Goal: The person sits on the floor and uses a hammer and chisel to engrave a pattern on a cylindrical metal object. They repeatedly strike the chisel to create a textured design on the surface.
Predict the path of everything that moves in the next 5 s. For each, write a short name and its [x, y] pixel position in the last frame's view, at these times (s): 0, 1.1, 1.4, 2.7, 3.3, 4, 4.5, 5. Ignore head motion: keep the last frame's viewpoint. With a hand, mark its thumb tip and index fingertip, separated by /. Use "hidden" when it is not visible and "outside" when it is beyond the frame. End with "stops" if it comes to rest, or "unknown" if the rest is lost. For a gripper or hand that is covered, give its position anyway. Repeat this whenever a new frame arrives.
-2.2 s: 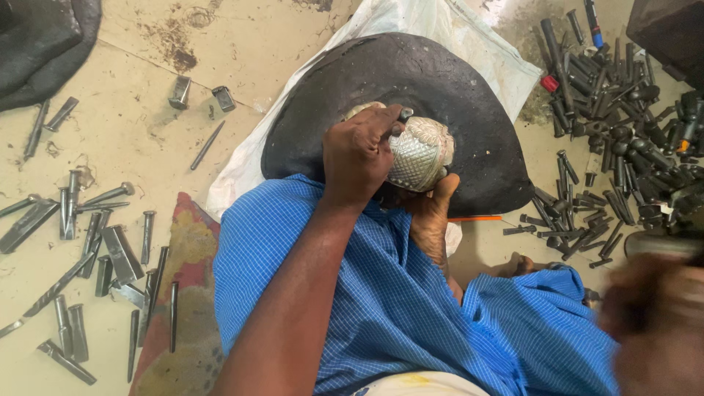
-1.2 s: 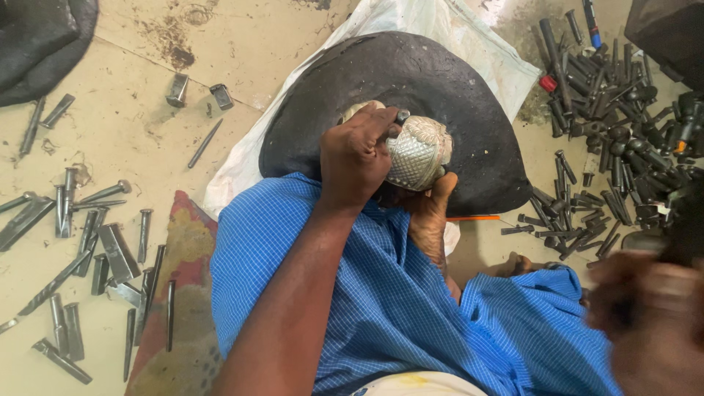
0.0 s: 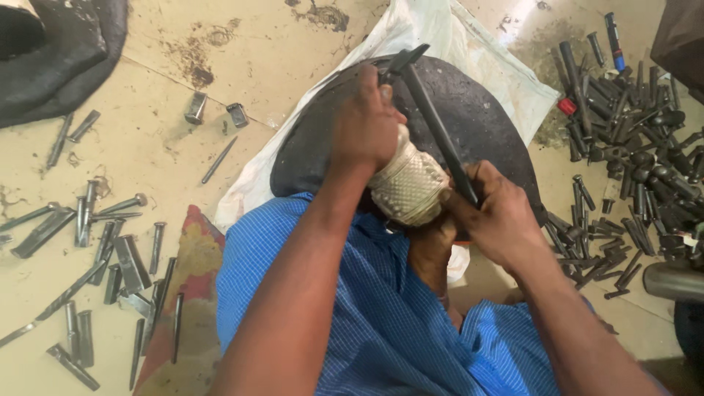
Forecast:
black-handled hammer: [438, 132] [548, 202] [520, 199] [530, 186] [585, 164] [599, 171] [610, 176] [607, 184]
small steel chisel: [384, 88] [399, 144] [401, 146] [403, 146] [408, 148] stops
left hand: [390, 88]/[379, 73] [402, 139]/[406, 128] [404, 141]/[411, 126] [395, 144]/[409, 128] [393, 150]/[413, 131] [393, 145]/[413, 132] [395, 143]/[410, 124] [394, 142]/[414, 129]
right hand: [449, 198]/[466, 192] [554, 297]/[575, 255] [540, 292]/[559, 247] [554, 280]/[569, 236] [571, 296]/[585, 261] [624, 294]/[604, 287] [606, 282]/[634, 235] [634, 297]/[670, 267]

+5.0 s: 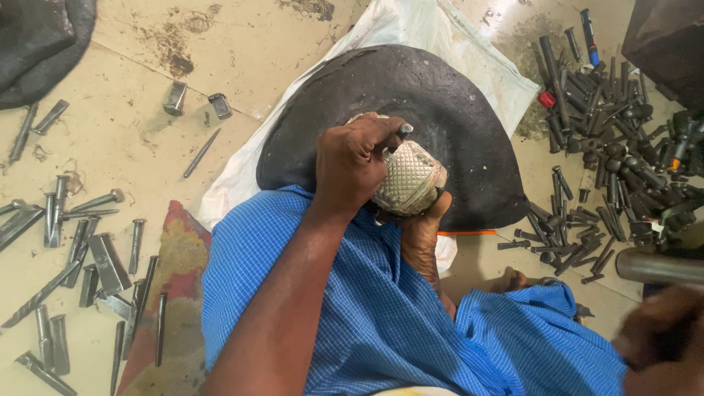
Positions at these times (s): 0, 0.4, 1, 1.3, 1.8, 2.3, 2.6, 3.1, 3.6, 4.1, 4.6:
black-handled hammer: [590, 172] [588, 179] [603, 188] [600, 189] [597, 182] [594, 180] [604, 178] [675, 177] [494, 185] [576, 153] [477, 87]
small steel chisel: [398, 136] [395, 132] [398, 138] [406, 128] [405, 135] [405, 135] [401, 130] [407, 132] [403, 130] [325, 94] [331, 100]
engraved silver vessel: [401, 172] [401, 172] [401, 172] [401, 172] [401, 172] [401, 172] [401, 172] [401, 172] [401, 172] [398, 156] [403, 140]
left hand: [383, 133]/[404, 120] [383, 135]/[397, 117] [385, 142]/[400, 121] [401, 126]/[411, 113] [386, 139]/[411, 117] [382, 143]/[410, 119] [388, 138]/[405, 115] [392, 133]/[410, 116] [387, 130]/[406, 111] [331, 91]/[332, 82] [336, 95]/[343, 91]
right hand: [614, 281]/[646, 251] [572, 282]/[601, 236] [587, 295]/[623, 251] [584, 296]/[618, 252] [586, 292]/[616, 254] [544, 276]/[561, 242] [585, 285]/[613, 242] [638, 288]/[686, 248] [520, 267]/[534, 230] [518, 235]/[527, 234] [452, 125]/[457, 129]

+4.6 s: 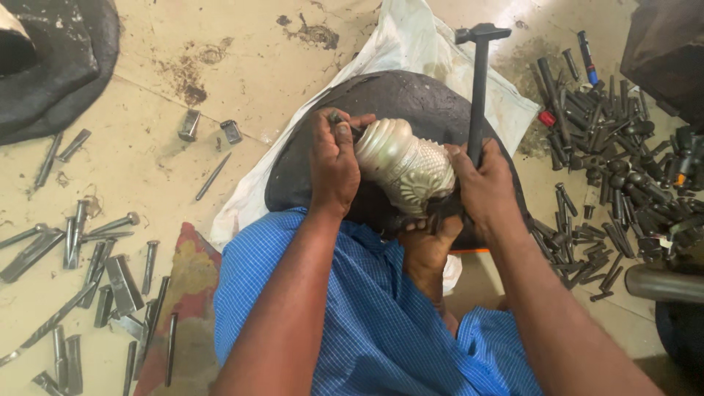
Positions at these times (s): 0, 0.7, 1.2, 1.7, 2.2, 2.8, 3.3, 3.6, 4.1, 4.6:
black-handled hammer: [477, 110] [460, 157] [547, 218] [530, 219] [550, 208] [539, 221] [646, 201] [468, 220] [546, 248] [527, 248]
small steel chisel: [337, 124] [349, 128] [390, 158] [390, 163] [397, 163] [398, 158] [397, 161] [396, 159] [381, 144] [403, 155]
engraved silver vessel: [406, 164] [405, 192] [420, 200] stops
left hand: [341, 120]/[348, 116] [351, 124]/[350, 117] [394, 160]/[402, 150] [394, 167]/[405, 153] [400, 164]/[411, 154] [398, 161]/[408, 149] [403, 162]/[411, 151] [399, 161]/[406, 146] [386, 150]/[394, 139] [406, 155]/[415, 146]
right hand: [454, 147]/[459, 150] [450, 192]/[449, 199] [541, 294]/[542, 278] [529, 309]/[535, 289] [567, 317]/[588, 270] [543, 322]/[564, 287] [589, 325]/[611, 287] [503, 298]/[514, 252] [534, 345]/[554, 310] [528, 344]/[545, 309]

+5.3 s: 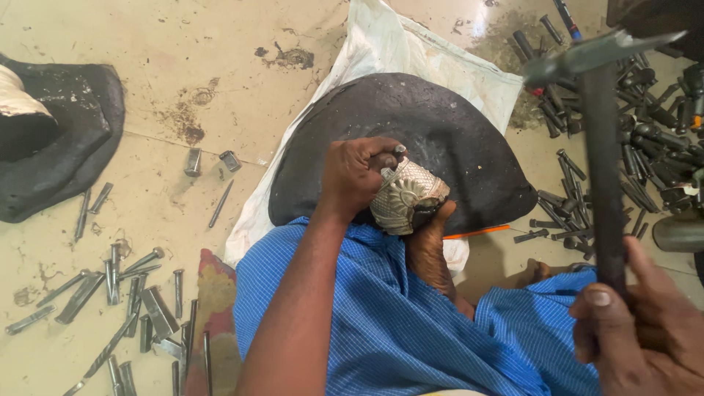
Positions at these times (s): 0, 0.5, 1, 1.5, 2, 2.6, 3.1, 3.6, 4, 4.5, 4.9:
black-handled hammer: [606, 181] [583, 182] [559, 183] [668, 154] [526, 187] [581, 205] [578, 190] [549, 185] [559, 181] [573, 177] [673, 156]
small steel chisel: [393, 157] [392, 156] [391, 152] [393, 154] [387, 148] [375, 151] [395, 150] [400, 154] stops
left hand: [392, 155]/[403, 146] [392, 156]/[401, 145] [391, 151]/[401, 142] [392, 152]/[403, 145] [385, 151]/[392, 141] [379, 154]/[383, 143] [400, 148]/[403, 138] [396, 150]/[407, 138] [395, 151]/[406, 142] [395, 146]/[406, 136] [399, 149]/[410, 137]
right hand: [601, 281]/[627, 248] [657, 299]/[632, 303] [569, 279]/[590, 244] [615, 283]/[627, 259] [534, 274]/[556, 231] [580, 296]/[602, 261] [582, 286]/[607, 248] [564, 279]/[586, 244] [601, 282]/[625, 249] [583, 281]/[606, 242] [626, 280]/[652, 245]

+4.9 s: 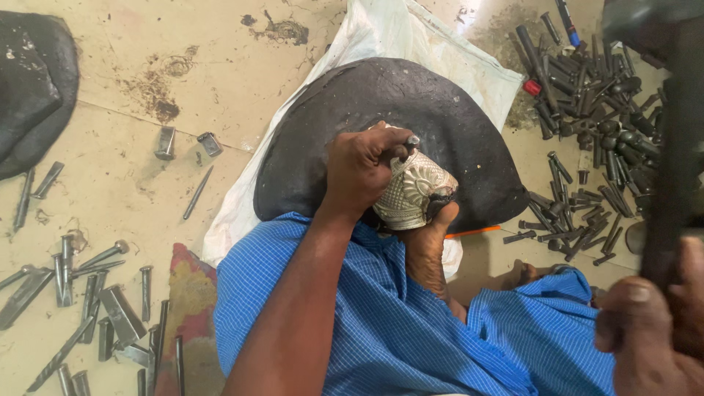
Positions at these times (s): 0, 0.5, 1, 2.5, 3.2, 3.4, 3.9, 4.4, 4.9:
black-handled hammer: [675, 171] [531, 196] [505, 148] [533, 194] [538, 196] [518, 198] [547, 191] [535, 192] [621, 168]
small steel chisel: [407, 147] [399, 142] [344, 118] [401, 153] [408, 148] stops
left hand: [399, 144]/[413, 132] [396, 147]/[404, 129] [349, 114]/[351, 108] [395, 157]/[405, 139] [398, 153]/[410, 136] [394, 158]/[413, 136] [393, 154]/[411, 137] [403, 145]/[408, 131] [397, 153]/[410, 137]
right hand: [619, 290]/[645, 256] [539, 276]/[557, 241] [468, 216]/[483, 204] [551, 293]/[572, 246] [559, 298]/[577, 255] [544, 289]/[560, 245] [524, 288]/[544, 241] [541, 282]/[563, 242] [613, 292]/[637, 250]

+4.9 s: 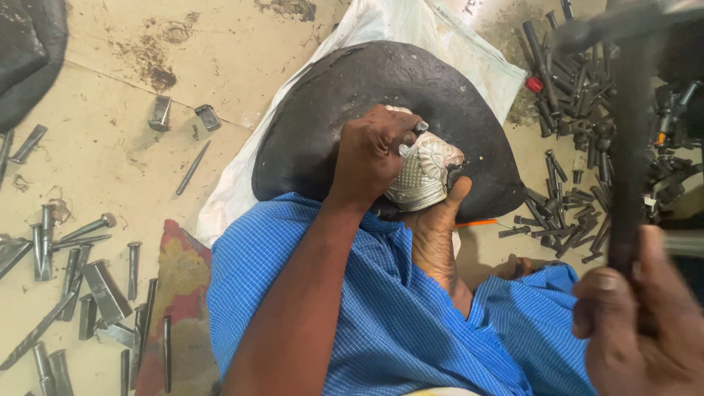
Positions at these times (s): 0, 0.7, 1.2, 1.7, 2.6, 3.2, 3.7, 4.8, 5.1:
black-handled hammer: [629, 160] [499, 187] [555, 135] [487, 130] [542, 185] [668, 164] hidden [478, 196] [642, 169]
small steel chisel: [416, 132] [414, 133] [360, 94] [341, 112] [405, 137] [409, 138] [408, 139] [408, 133] [366, 110]
left hand: [402, 137]/[419, 119] [394, 137]/[418, 121] [366, 93]/[368, 86] [347, 112]/[344, 107] [391, 148]/[409, 123] [392, 146]/[413, 125] [391, 150]/[413, 128] [390, 150]/[410, 123] [363, 113]/[374, 104]
right hand: [614, 282]/[640, 241] [531, 272]/[542, 232] [509, 213]/[526, 207] [459, 168]/[470, 160] [545, 275]/[561, 232] [619, 271]/[675, 220] [523, 270]/[535, 230] [529, 258]/[536, 218] [596, 266]/[610, 242]

